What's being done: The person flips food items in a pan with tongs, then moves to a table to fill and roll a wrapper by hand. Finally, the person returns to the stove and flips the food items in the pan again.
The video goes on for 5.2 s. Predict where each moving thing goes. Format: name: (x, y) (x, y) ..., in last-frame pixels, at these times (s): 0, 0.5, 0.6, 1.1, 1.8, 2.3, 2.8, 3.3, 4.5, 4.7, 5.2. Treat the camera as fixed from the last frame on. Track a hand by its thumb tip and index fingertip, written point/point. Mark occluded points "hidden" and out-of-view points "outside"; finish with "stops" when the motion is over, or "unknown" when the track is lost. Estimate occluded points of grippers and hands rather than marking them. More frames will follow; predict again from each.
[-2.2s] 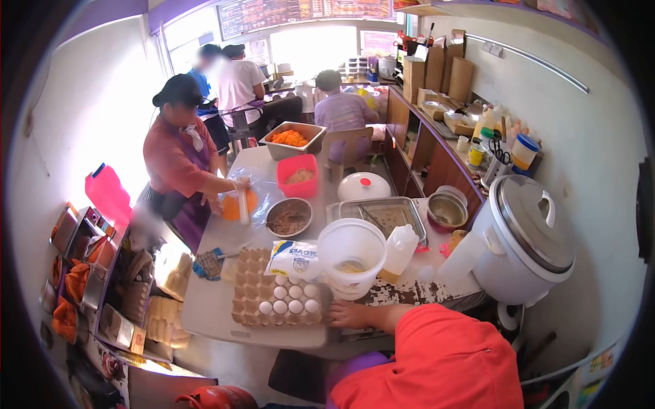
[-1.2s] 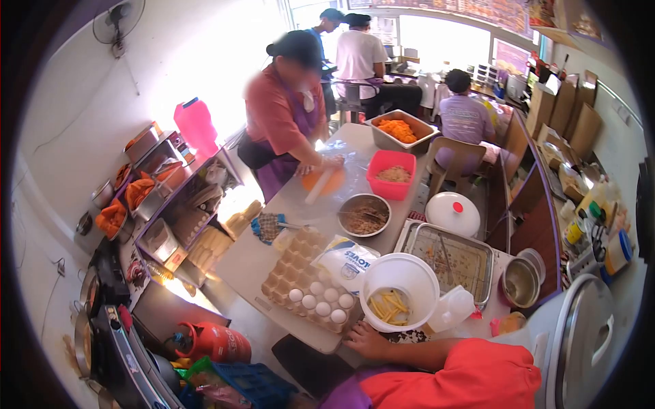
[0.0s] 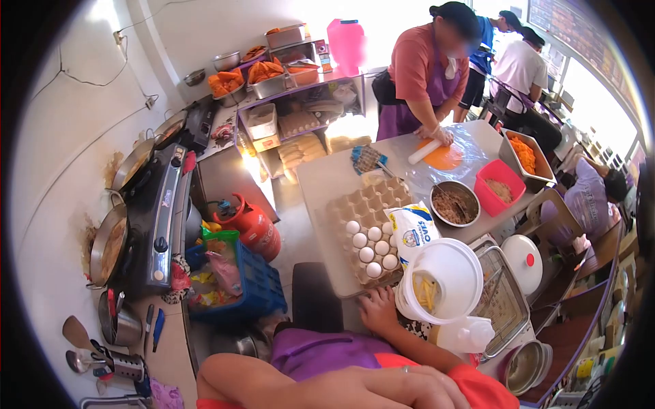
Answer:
left hand: outside outside outside outside outside outside outside outside (193, 343)/(181, 338) (195, 346)/(182, 339) (195, 348)/(177, 336)

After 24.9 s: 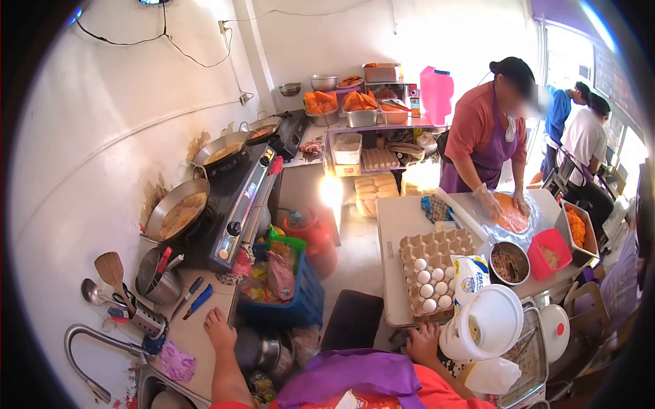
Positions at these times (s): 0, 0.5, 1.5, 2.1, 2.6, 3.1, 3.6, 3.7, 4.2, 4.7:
right hand: (408, 340)/(409, 331) (407, 341)/(410, 330) (409, 339)/(410, 331) (411, 338)/(411, 331) (412, 338)/(411, 331) (409, 339)/(411, 330) (407, 340)/(410, 330) (408, 340)/(410, 329) (407, 340)/(410, 329) (379, 369)/(370, 362)

